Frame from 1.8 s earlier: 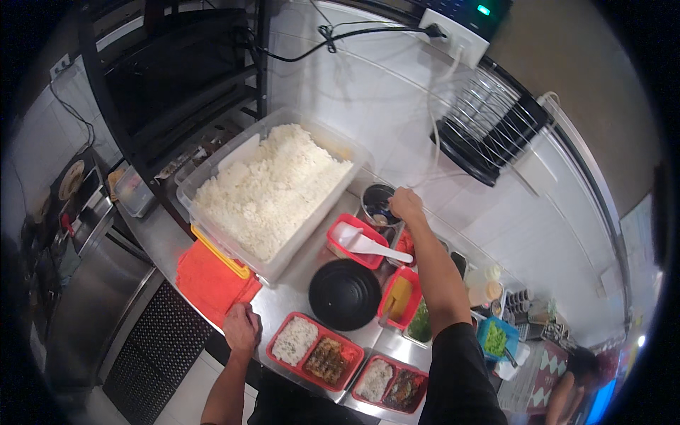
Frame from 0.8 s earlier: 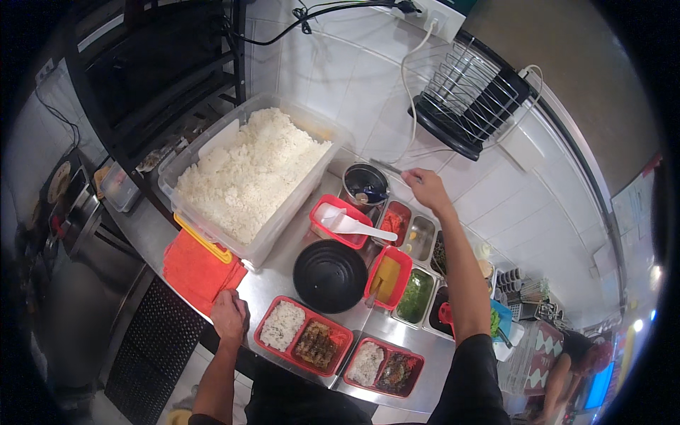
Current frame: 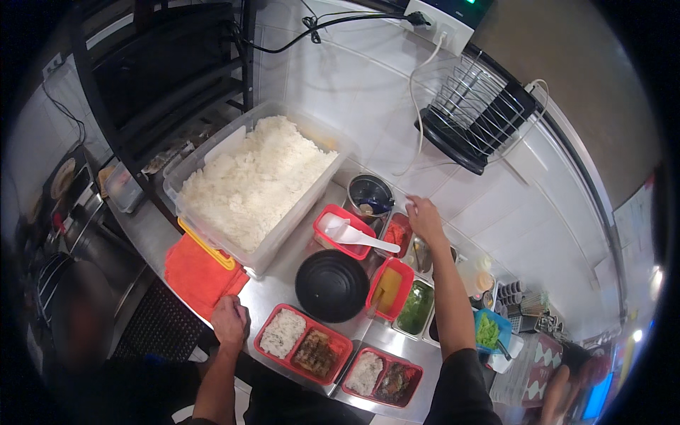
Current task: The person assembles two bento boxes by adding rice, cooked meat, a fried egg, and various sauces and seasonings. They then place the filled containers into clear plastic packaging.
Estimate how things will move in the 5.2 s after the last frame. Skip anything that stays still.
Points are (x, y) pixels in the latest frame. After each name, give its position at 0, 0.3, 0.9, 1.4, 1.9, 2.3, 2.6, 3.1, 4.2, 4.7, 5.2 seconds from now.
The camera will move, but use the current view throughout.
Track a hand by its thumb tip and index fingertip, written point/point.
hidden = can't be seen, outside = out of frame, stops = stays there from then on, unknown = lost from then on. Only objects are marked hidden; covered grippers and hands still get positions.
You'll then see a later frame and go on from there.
small metal tongs: (397, 202) (391, 200) (409, 210) (452, 312) (430, 301) (421, 299) (425, 298) (437, 310) (413, 390) stops
right hand: (411, 211)/(409, 206) (400, 205)/(396, 199) (424, 212)/(430, 212) (451, 319)/(443, 314) (433, 308)/(441, 306) (423, 296)/(430, 296) (433, 301)/(437, 301) (445, 314)/(449, 312) (414, 392)/(420, 390) (424, 392)/(429, 392) (419, 389)/(424, 391)

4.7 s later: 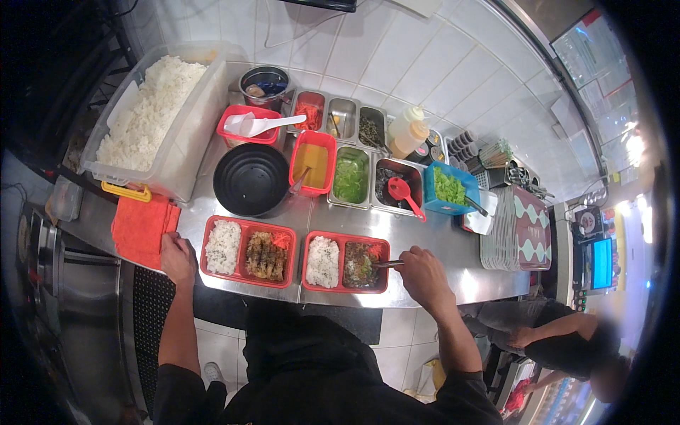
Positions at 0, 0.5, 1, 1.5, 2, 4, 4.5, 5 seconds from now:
small metal tongs: (387, 263) (384, 265) (384, 266) (384, 264) (393, 218) (342, 122) (342, 125) (358, 129)
right hand: (397, 268)/(403, 267) (391, 266)/(398, 268) (392, 266)/(398, 268) (391, 264)/(398, 266) (406, 228)/(411, 225) (395, 265)/(398, 254) (344, 143)/(337, 132) (366, 151)/(370, 145)

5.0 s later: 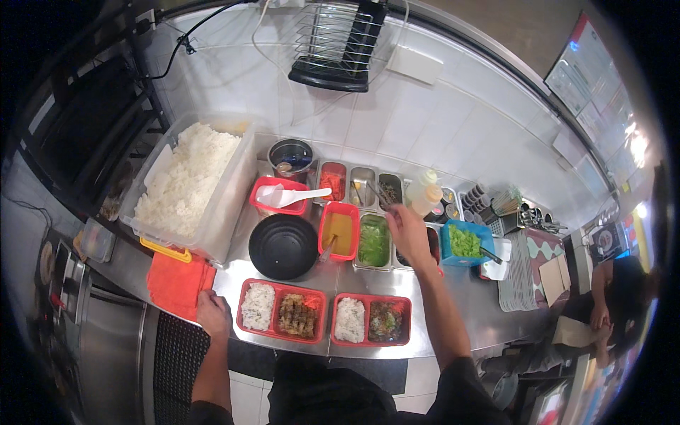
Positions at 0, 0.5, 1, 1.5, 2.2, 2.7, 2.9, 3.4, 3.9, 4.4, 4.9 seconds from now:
small metal tongs: (380, 198) (374, 249) (374, 249) (374, 249) (374, 249) (374, 249) (374, 249) (374, 249) hidden hidden hidden
left hand: (216, 298)/(212, 295) (213, 293)/(208, 291) (212, 293)/(207, 290) (233, 341)/(226, 334) (236, 404)/(239, 401) (251, 395)/(252, 389) (269, 392)/(268, 385) (326, 384)/(327, 377) (358, 331)/(364, 322) (383, 331)/(384, 324) (391, 324)/(389, 320)
right hand: (388, 219)/(392, 212) (411, 289)/(415, 274) (420, 347)/(421, 339) (422, 345)/(421, 351) (387, 386)/(384, 370) (392, 422)/(389, 405) (403, 411)/(402, 394) (407, 401)/(406, 384) (381, 339)/(386, 329) (396, 320)/(398, 316) (395, 322)/(397, 314)

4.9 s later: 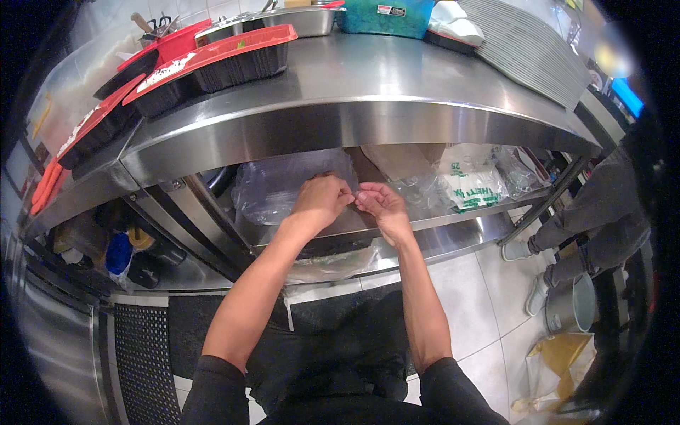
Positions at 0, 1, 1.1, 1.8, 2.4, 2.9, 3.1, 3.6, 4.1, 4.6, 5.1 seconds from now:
clear plastic lid: hidden hidden hidden hidden hidden hidden hidden (342, 277) (361, 293) (357, 319) (360, 325)
clear plastic lid: hidden hidden hidden hidden hidden hidden hidden (342, 277) (361, 293) (357, 319) (360, 325)
clear plastic lid: hidden hidden hidden hidden hidden hidden hidden (342, 277) (361, 293) (357, 319) (360, 325)
left hand: (351, 199)/(346, 196) (349, 200)/(341, 198) (350, 200)/(342, 198) (348, 196)/(342, 190) (354, 195)/(348, 192) (360, 159)/(352, 152) (395, 190)/(389, 181) (275, 274)/(289, 276) (328, 309)/(327, 295) (353, 329)/(347, 297) (353, 328)/(345, 300)
right hand: (359, 196)/(360, 187) (355, 203)/(358, 189) (355, 203)/(358, 189) (355, 200)/(358, 189) (359, 194)/(365, 182) (360, 191)/(365, 184) (366, 187)/(365, 186) (429, 256)/(425, 252) (381, 282)/(388, 245) (373, 291)/(365, 257) (368, 293)/(357, 262)

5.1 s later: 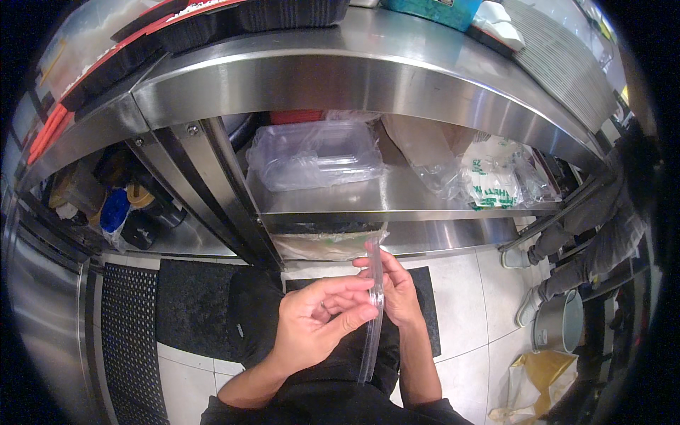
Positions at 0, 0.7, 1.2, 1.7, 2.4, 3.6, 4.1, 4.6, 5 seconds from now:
clear plastic lid: (372, 310) (358, 315) (316, 294) (310, 284) (214, 277) (277, 275) (307, 290) (364, 260) (324, 260)
clear plastic lid: (372, 310) (358, 315) (316, 294) (310, 284) (214, 277) (277, 275) (298, 288) (253, 286) (125, 331)
clear plastic lid: (372, 310) (358, 315) (316, 294) (313, 284) (402, 169) hidden hidden hidden hidden
left hand: (370, 313)/(365, 281) (355, 297)/(361, 269) (361, 287)/(360, 269) (363, 300)/(349, 292) (205, 316)/(180, 317) (309, 318)/(302, 296) (315, 291)/(296, 280) (203, 264)/(212, 255) (165, 222)/(192, 199)
right hand: (381, 277)/(370, 244) (365, 272)/(365, 247) (367, 277)/(342, 271) (378, 268)/(363, 250) (459, 180)/(471, 161) (321, 322)/(301, 289) (328, 281)/(333, 276) (414, 230)/(413, 231) (353, 235)/(362, 225)

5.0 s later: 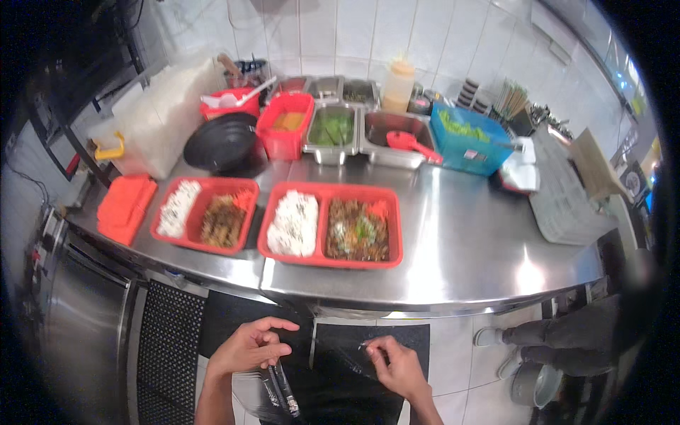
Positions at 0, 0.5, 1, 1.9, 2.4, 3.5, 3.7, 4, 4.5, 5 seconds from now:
red bento box with rice and sauced meat: (330, 225) (330, 225) (330, 225) (367, 244) (381, 247) (390, 241) (395, 243) (396, 242) (406, 220) (406, 220)
clear plastic lid: (356, 359) (400, 344) (356, 229) (366, 247) (380, 248) (390, 240) (395, 241) (396, 241) (406, 220) (406, 220)
clear plastic lid: (271, 391) outside (185, 345) (223, 337) (239, 342) (290, 332) (290, 334) (292, 336) (226, 310) (216, 246)
left hand: (290, 349)/(295, 329) (345, 379)/(373, 385) (282, 246)/(293, 282) (307, 262)/(293, 273) (314, 265)/(302, 275) (327, 244)/(325, 248) (331, 243)/(330, 250) (325, 244)/(325, 256) (280, 197)/(270, 204) (169, 211)/(173, 206)
right hand: (370, 350)/(375, 345) outside (433, 239)/(441, 229) (418, 254)/(419, 251) (428, 260)/(442, 240) (340, 260)/(331, 222) (344, 262)/(335, 226) (343, 254)/(343, 220) (291, 246)/(292, 221) (280, 236)/(289, 222)

